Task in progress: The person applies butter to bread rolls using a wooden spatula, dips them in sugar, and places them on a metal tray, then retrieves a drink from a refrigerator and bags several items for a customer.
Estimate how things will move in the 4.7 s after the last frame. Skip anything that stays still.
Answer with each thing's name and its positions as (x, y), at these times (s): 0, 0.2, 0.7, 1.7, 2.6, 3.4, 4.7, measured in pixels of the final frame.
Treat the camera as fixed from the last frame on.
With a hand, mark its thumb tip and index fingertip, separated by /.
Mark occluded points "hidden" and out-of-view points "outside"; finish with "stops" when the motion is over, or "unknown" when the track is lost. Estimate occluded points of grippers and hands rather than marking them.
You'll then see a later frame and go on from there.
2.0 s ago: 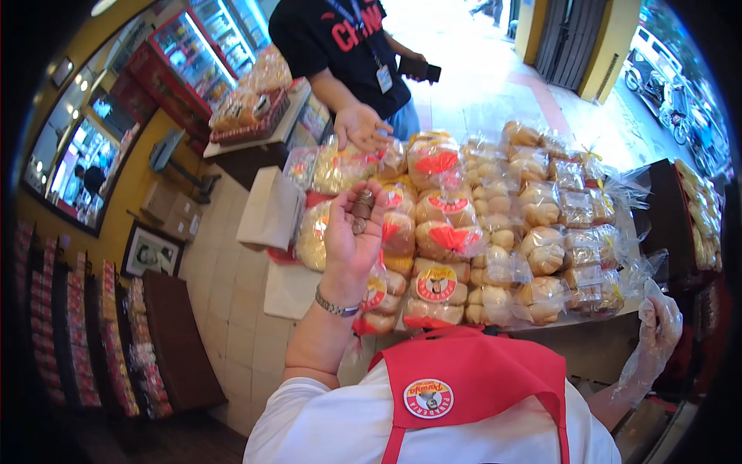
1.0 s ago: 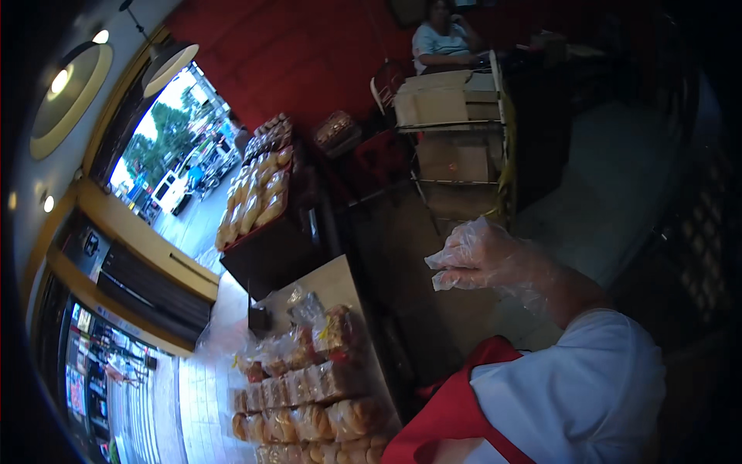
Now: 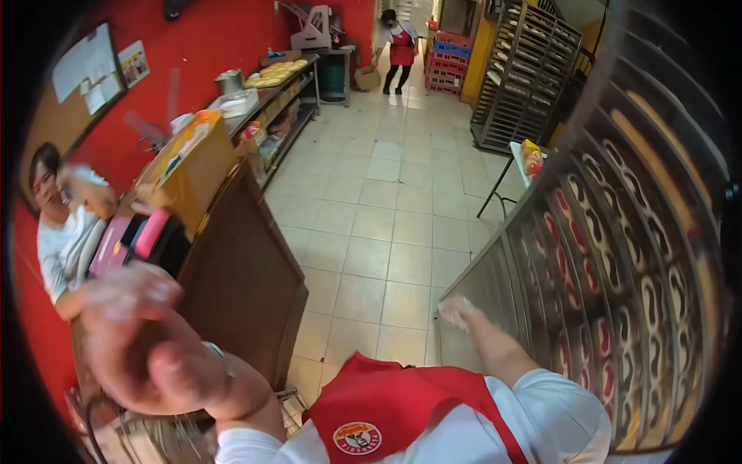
oval bread roll: hidden hidden hidden (284, 30) (251, 61) (248, 75) (258, 71)
left hand: (213, 367)/(176, 311) (223, 102)/(214, 53) unknown
right hand: (433, 308)/(434, 309) (442, 308)/(444, 311) (431, 194)/(432, 198) (346, 100)/(347, 102) (247, 92)/(249, 95) (244, 87)/(243, 92) (259, 79)/(256, 79)

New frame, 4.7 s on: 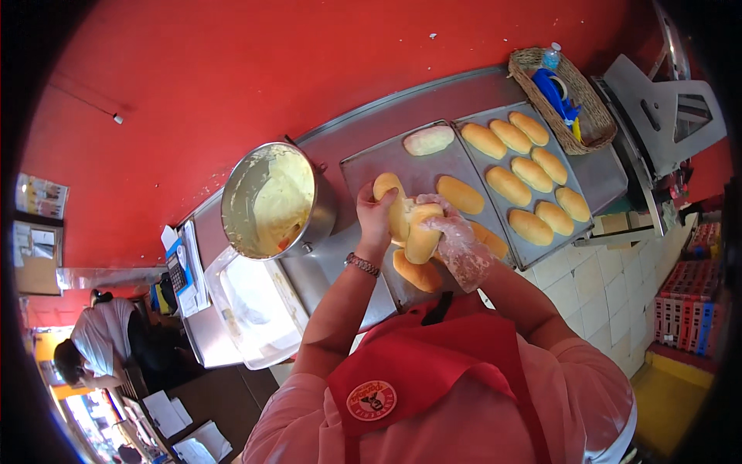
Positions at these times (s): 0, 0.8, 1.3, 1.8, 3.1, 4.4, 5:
orange-handled spatula: (284, 242) (284, 242) (284, 242) (284, 242) (284, 242) (307, 183) (212, 190)
oval bread roll: (423, 232) (421, 229) (253, 246) hidden (422, 294) (328, 215) (292, 231)
oval bread roll: (392, 203) (404, 232) stops
clear plastic sugar tub: (257, 306) (257, 306) (250, 296) (238, 275) (223, 302) stops
left hand: (394, 190)/(382, 180) (360, 329)/(361, 324) (273, 340)/(278, 347) (245, 323)/(246, 324) (198, 286)/(197, 290) (319, 187)/(304, 184) (207, 174)/(207, 182)
right hand: (427, 223)/(424, 201) (504, 176)/(461, 165) (406, 153)/(343, 149) (338, 312)/(240, 258) (329, 309)/(354, 250) (372, 185)/(347, 170) (353, 191)/(333, 170)

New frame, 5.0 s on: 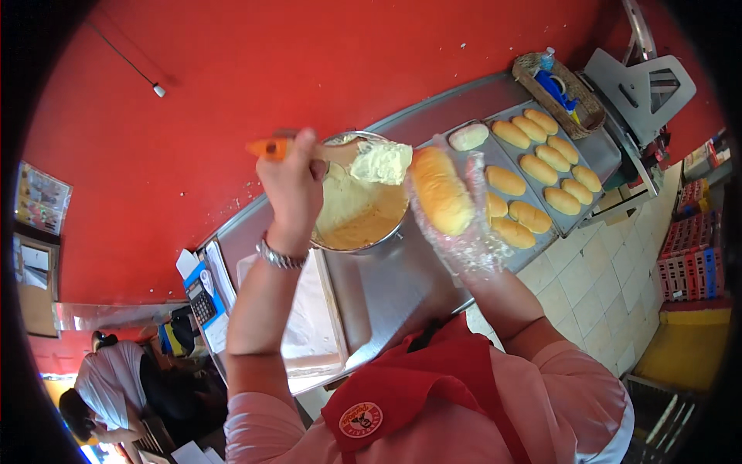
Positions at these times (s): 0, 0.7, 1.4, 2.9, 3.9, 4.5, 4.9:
orange-handled spatula: (330, 154) (400, 339) (316, 176) (414, 371) (405, 383) (296, 265) (427, 376)
oval bread roll: (441, 190) (370, 219) (449, 205) (378, 219) (387, 210) (379, 239) (367, 232)
left hand: (319, 138)/(314, 150) (391, 295)/(378, 286) (341, 173)/(325, 180) (398, 349)/(384, 330) (406, 341)/(394, 352) (310, 208)/(310, 229) (425, 329)/(417, 338)
right hand: (471, 159)/(441, 145) (400, 177)/(352, 173) (478, 163)/(426, 153) (416, 173)/(356, 167) (406, 168)/(349, 159) (420, 176)/(334, 180) (399, 172)/(332, 180)

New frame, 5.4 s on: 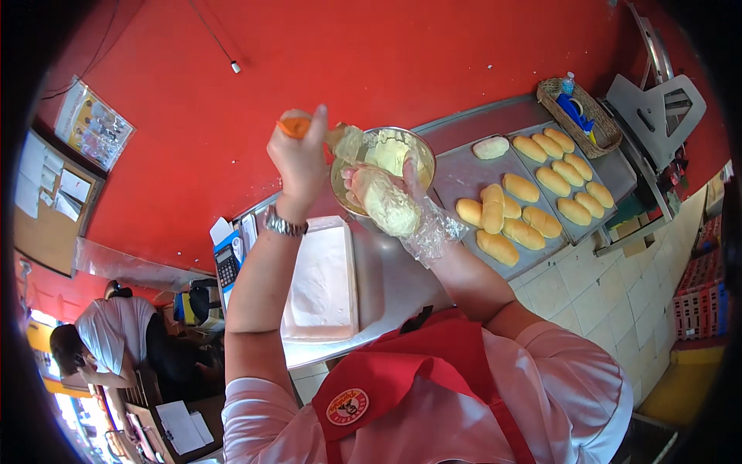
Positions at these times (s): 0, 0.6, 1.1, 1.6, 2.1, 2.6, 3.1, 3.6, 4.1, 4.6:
orange-handled spatula: (321, 135) (350, 162) (317, 188) (336, 220) (327, 196) (313, 233) (291, 271) (263, 318) (199, 282) (211, 360)
oval bread roll: (386, 202) (384, 209) (390, 199) (388, 194) (377, 202) (357, 200) (304, 233) (286, 256) (280, 277) (315, 294)
left hand: (335, 124)/(328, 142) (342, 128)/(336, 145) (315, 174)/(318, 188) (341, 208)/(335, 224) (334, 187)/(328, 197) (304, 214)/(305, 222) (286, 253)/(288, 260) (251, 291)/(255, 300) (190, 272)/(197, 285) (198, 352)/(207, 362)
right hand: (416, 153)/(359, 164) (422, 157)/(357, 160) (408, 155)/(358, 161) (401, 154)/(352, 154) (395, 149)/(339, 156) (372, 157)/(323, 158) (317, 186)/(274, 206) (287, 206)/(244, 232) (277, 232)/(244, 258) (294, 302)/(289, 275)

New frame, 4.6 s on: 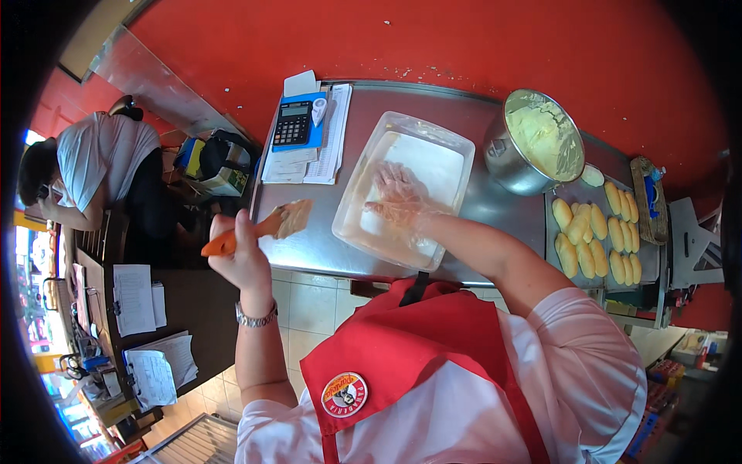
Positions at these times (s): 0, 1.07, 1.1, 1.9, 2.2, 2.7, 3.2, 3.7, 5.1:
orange-handled spatula: (257, 230) (238, 272) (238, 268) (299, 175) (355, 207) (380, 215) (434, 193) (548, 131) (624, 126)
oval bread roll: (397, 203) (385, 203) (385, 201) (615, 219) (602, 193) stops
oval bread roll: (598, 222) (598, 222) (598, 222) (598, 222) (598, 222) (598, 222) (596, 219) (617, 219) (608, 200)
left hand: (242, 210)/(247, 230) (214, 263)/(221, 274) (212, 260)/(220, 272) (260, 166)/(251, 148) (320, 186)/(298, 172) (350, 200)/(333, 180) (423, 164)/(405, 169) (549, 141)/(545, 131) (638, 121)/(627, 125)
right hand: (371, 199)/(380, 168) (393, 189)/(383, 192) (393, 186)/(383, 189) (640, 224)/(613, 207) (624, 181)/(599, 185) (618, 177)/(607, 185) (592, 220)/(595, 214) (622, 218)/(617, 212) (615, 190)/(604, 163)

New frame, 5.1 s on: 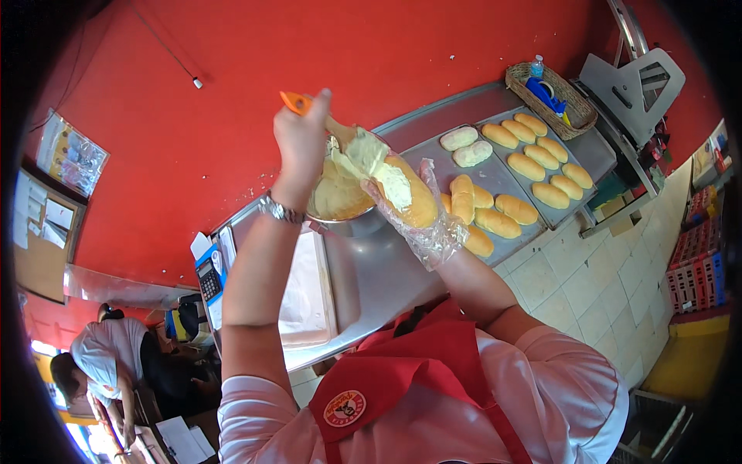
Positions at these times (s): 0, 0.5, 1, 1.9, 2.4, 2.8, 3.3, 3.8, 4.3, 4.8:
orange-handled spatula: (333, 128) (349, 133) (347, 155) (356, 118) (454, 271) (394, 197) (392, 213) (397, 239) (431, 250) (375, 168)
oval bread roll: (405, 191) (425, 182) (424, 182) (419, 197) (420, 191) (428, 185) (427, 181) (424, 182) (405, 185) (400, 202)
left hand: (345, 102)/(339, 120) (354, 114)/(353, 127) (349, 142)/(350, 161) (364, 89)/(361, 107) (460, 258)/(450, 246) (404, 192)/(400, 197) (387, 185)/(380, 200) (402, 204)/(395, 219) (426, 226)/(420, 229) (367, 129)/(361, 148)
right hand: (433, 159)/(394, 152) (450, 155)/(408, 140) (428, 155)/(391, 144) (434, 151)/(396, 151) (440, 159)/(399, 156) (449, 158)/(403, 150) (445, 156)/(399, 141) (440, 155)/(397, 143) (431, 150)/(381, 151) (388, 161)/(353, 155)

